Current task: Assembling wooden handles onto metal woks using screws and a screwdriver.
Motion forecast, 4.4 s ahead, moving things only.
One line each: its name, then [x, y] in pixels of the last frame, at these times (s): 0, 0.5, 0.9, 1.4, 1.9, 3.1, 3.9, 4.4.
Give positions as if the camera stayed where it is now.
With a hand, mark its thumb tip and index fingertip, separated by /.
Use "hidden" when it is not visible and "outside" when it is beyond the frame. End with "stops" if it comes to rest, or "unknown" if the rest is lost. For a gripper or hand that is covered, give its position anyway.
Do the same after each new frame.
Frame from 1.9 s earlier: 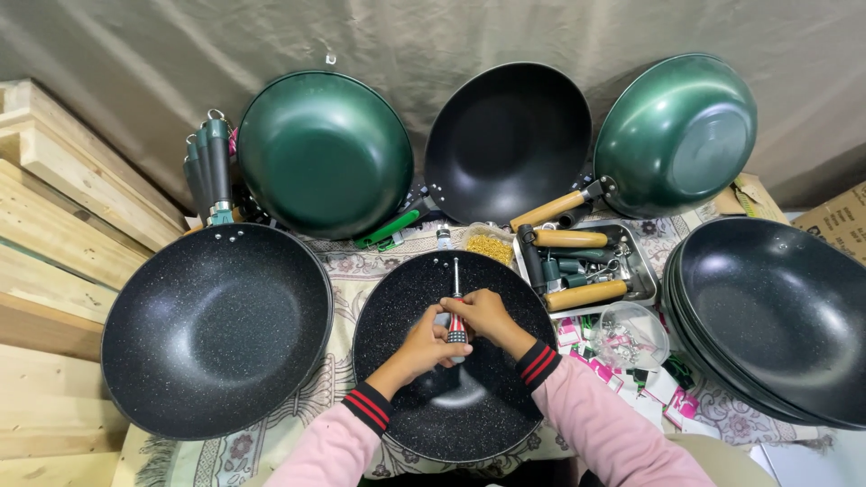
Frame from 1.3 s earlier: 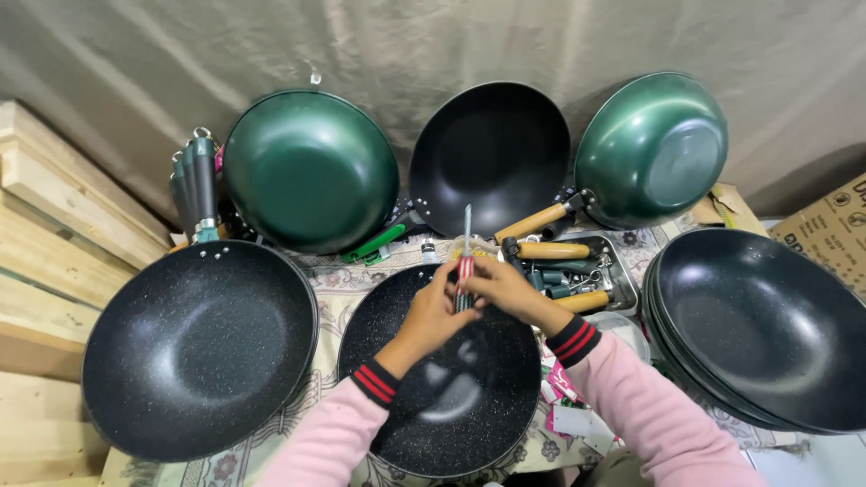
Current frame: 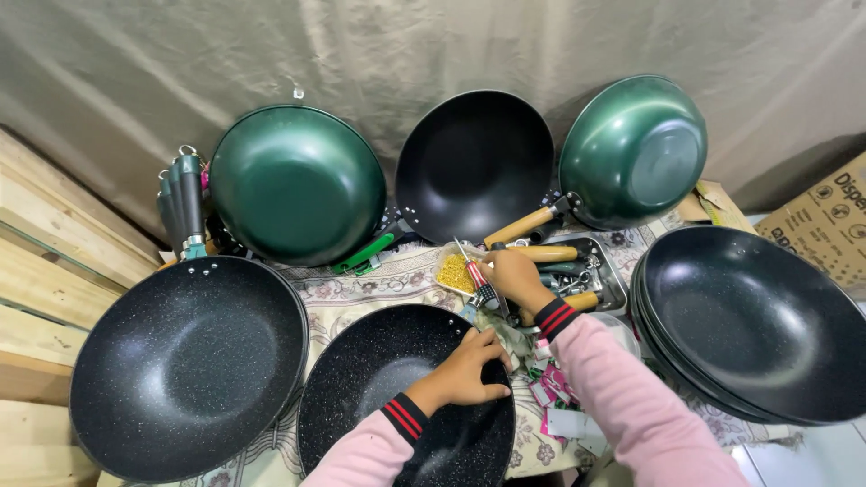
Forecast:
black tubular handle grip: [502, 272] [502, 272] [502, 272] [510, 271] [510, 270] [522, 283] [536, 254] [529, 265]
left hand: [502, 393]/[506, 371] [505, 395]/[512, 379] [502, 324]/[506, 316] [497, 274]/[500, 256] [494, 268]/[497, 241] [530, 294]/[523, 273] [508, 305]/[502, 270] [511, 309]/[509, 279]
right hand: [484, 266]/[487, 263] [489, 305]/[488, 307] [546, 278]/[539, 274] [516, 289]/[517, 272] [507, 296]/[518, 276] [512, 284]/[514, 260] [528, 253]/[541, 234] [527, 253]/[544, 238]

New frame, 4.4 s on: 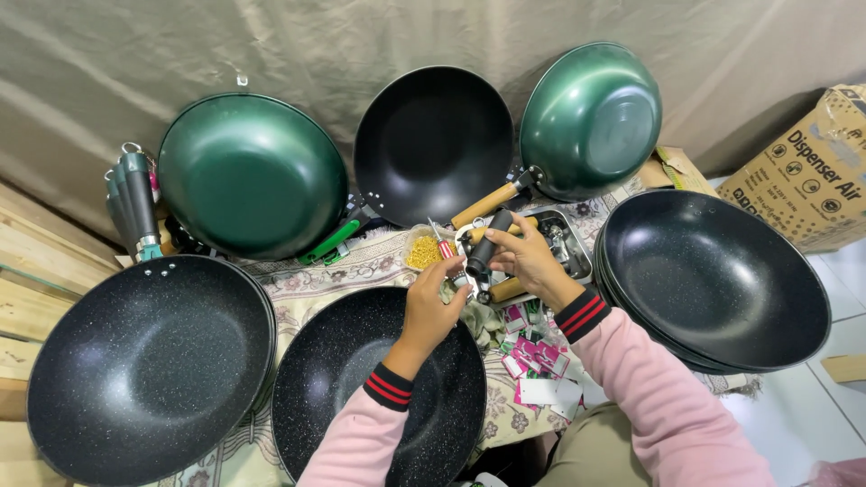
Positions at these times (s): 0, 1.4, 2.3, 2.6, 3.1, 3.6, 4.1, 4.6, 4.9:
black tubular handle grip: [489, 242] [482, 257] [477, 259] [476, 260] [472, 261] [469, 260] [481, 250] stops
left hand: [471, 287]/[466, 257] [456, 314]/[443, 287] [454, 311]/[441, 272] [453, 312]/[442, 271] [454, 312]/[442, 271] [462, 287]/[446, 279] [482, 282]/[485, 272] [500, 292]/[503, 282] [498, 292]/[500, 281]
right hand: [486, 230]/[504, 214] [480, 250]/[512, 230] [475, 253]/[505, 234] [473, 254]/[503, 236] [465, 257]/[490, 236] [494, 240]/[488, 231] [514, 258]/[521, 257] [508, 266]/[523, 254] [517, 253]/[535, 246]

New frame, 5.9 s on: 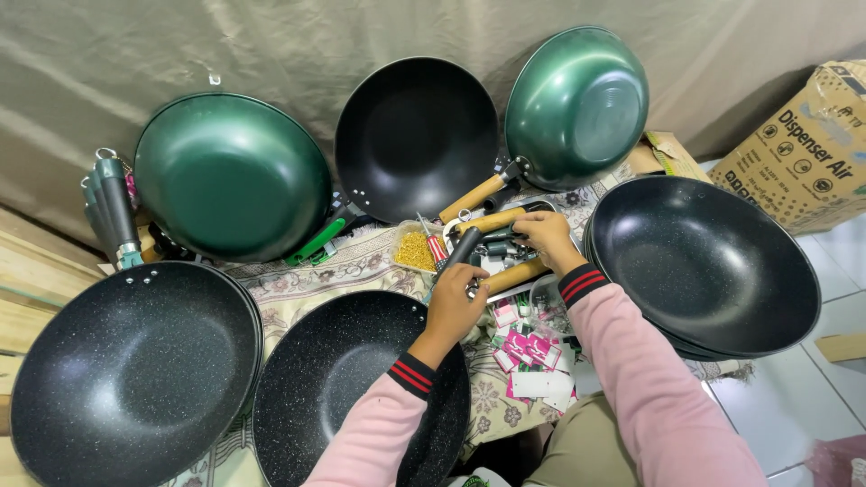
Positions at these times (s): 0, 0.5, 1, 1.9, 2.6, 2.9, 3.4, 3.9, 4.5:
black speckled wok: [360, 396] [360, 396] [360, 396] [360, 396] [364, 401] [365, 400] [362, 423] stops
black tubular handle grip: [461, 253] [461, 253] [461, 253] [461, 253] [456, 265] [460, 261] [449, 276] stops
green end cap with long eye bolt: [520, 233] [486, 236] [480, 231] [464, 268] [499, 233] [543, 213] [548, 202] [497, 224] [475, 242]
left hand: [486, 288]/[487, 277] [474, 260]/[473, 264] [445, 280]/[456, 299] [464, 285]/[471, 299] [462, 277]/[454, 271] [468, 287]/[443, 272] [455, 301]/[435, 309] stops
right hand: [511, 227]/[519, 219] [481, 244]/[479, 220] [487, 214]/[516, 173] [467, 230]/[449, 222] [512, 201]/[497, 209] [570, 190]/[554, 191] [577, 183]/[564, 183] [511, 200]/[500, 202] [481, 216]/[474, 208]

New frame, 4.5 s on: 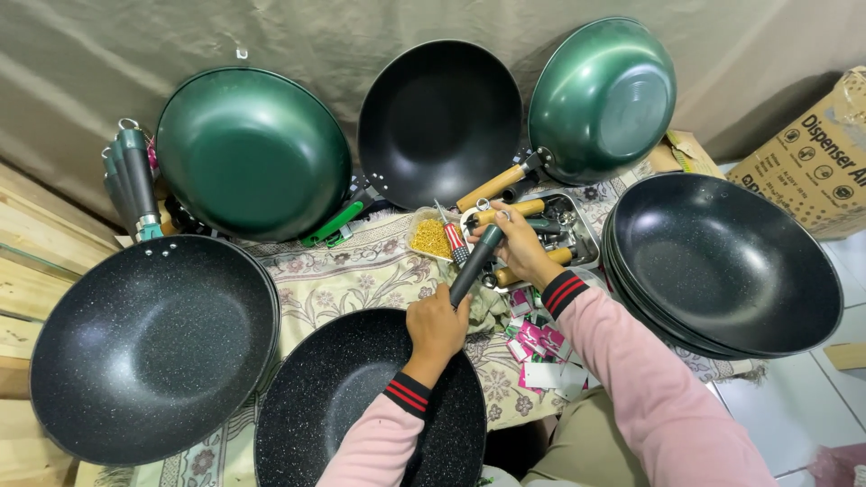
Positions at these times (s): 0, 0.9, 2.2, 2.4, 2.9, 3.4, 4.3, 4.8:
right hand: [501, 210]/[493, 201] [501, 211]/[503, 212] [494, 224]/[500, 220] [494, 225]/[500, 219] [498, 218]/[501, 217] [499, 217]/[500, 219] [494, 222]/[499, 221] [495, 219]/[493, 214]

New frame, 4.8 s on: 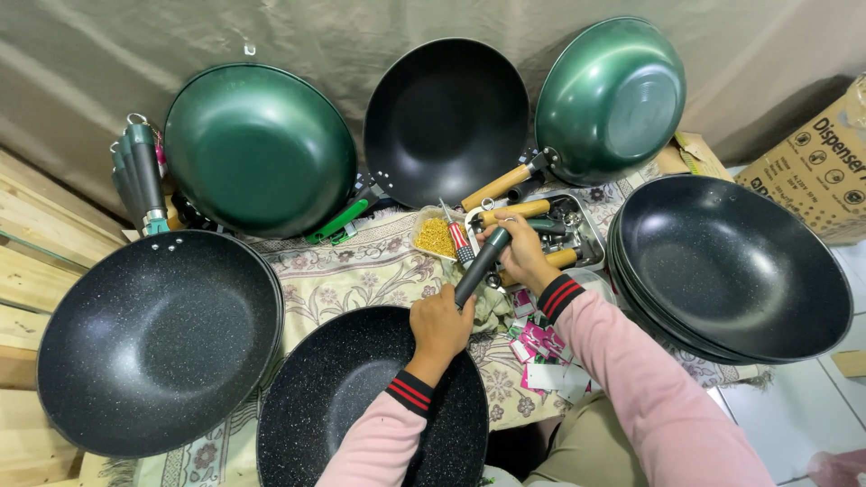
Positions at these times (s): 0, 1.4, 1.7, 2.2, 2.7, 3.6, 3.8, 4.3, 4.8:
right hand: [502, 216]/[500, 211] [518, 213]/[499, 204] [522, 212]/[497, 206] [520, 212]/[502, 208] [510, 210]/[506, 217] [512, 209]/[499, 209] [516, 211]/[493, 205] stops

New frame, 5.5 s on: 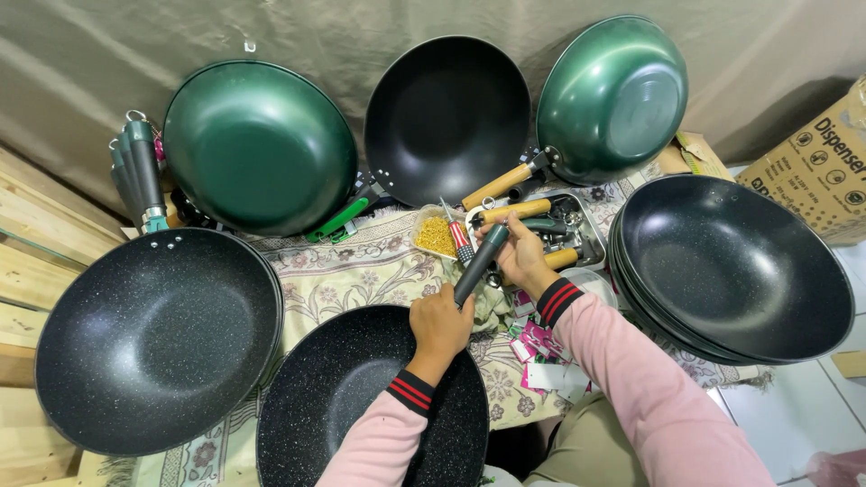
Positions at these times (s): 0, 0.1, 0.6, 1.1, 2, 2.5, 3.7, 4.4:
right hand: [519, 210]/[500, 216] [512, 210]/[503, 220] [496, 216]/[503, 213] [514, 211]/[503, 208] [500, 219]/[507, 214] [515, 217]/[503, 206] [508, 215]/[501, 216] [501, 213]/[506, 225]

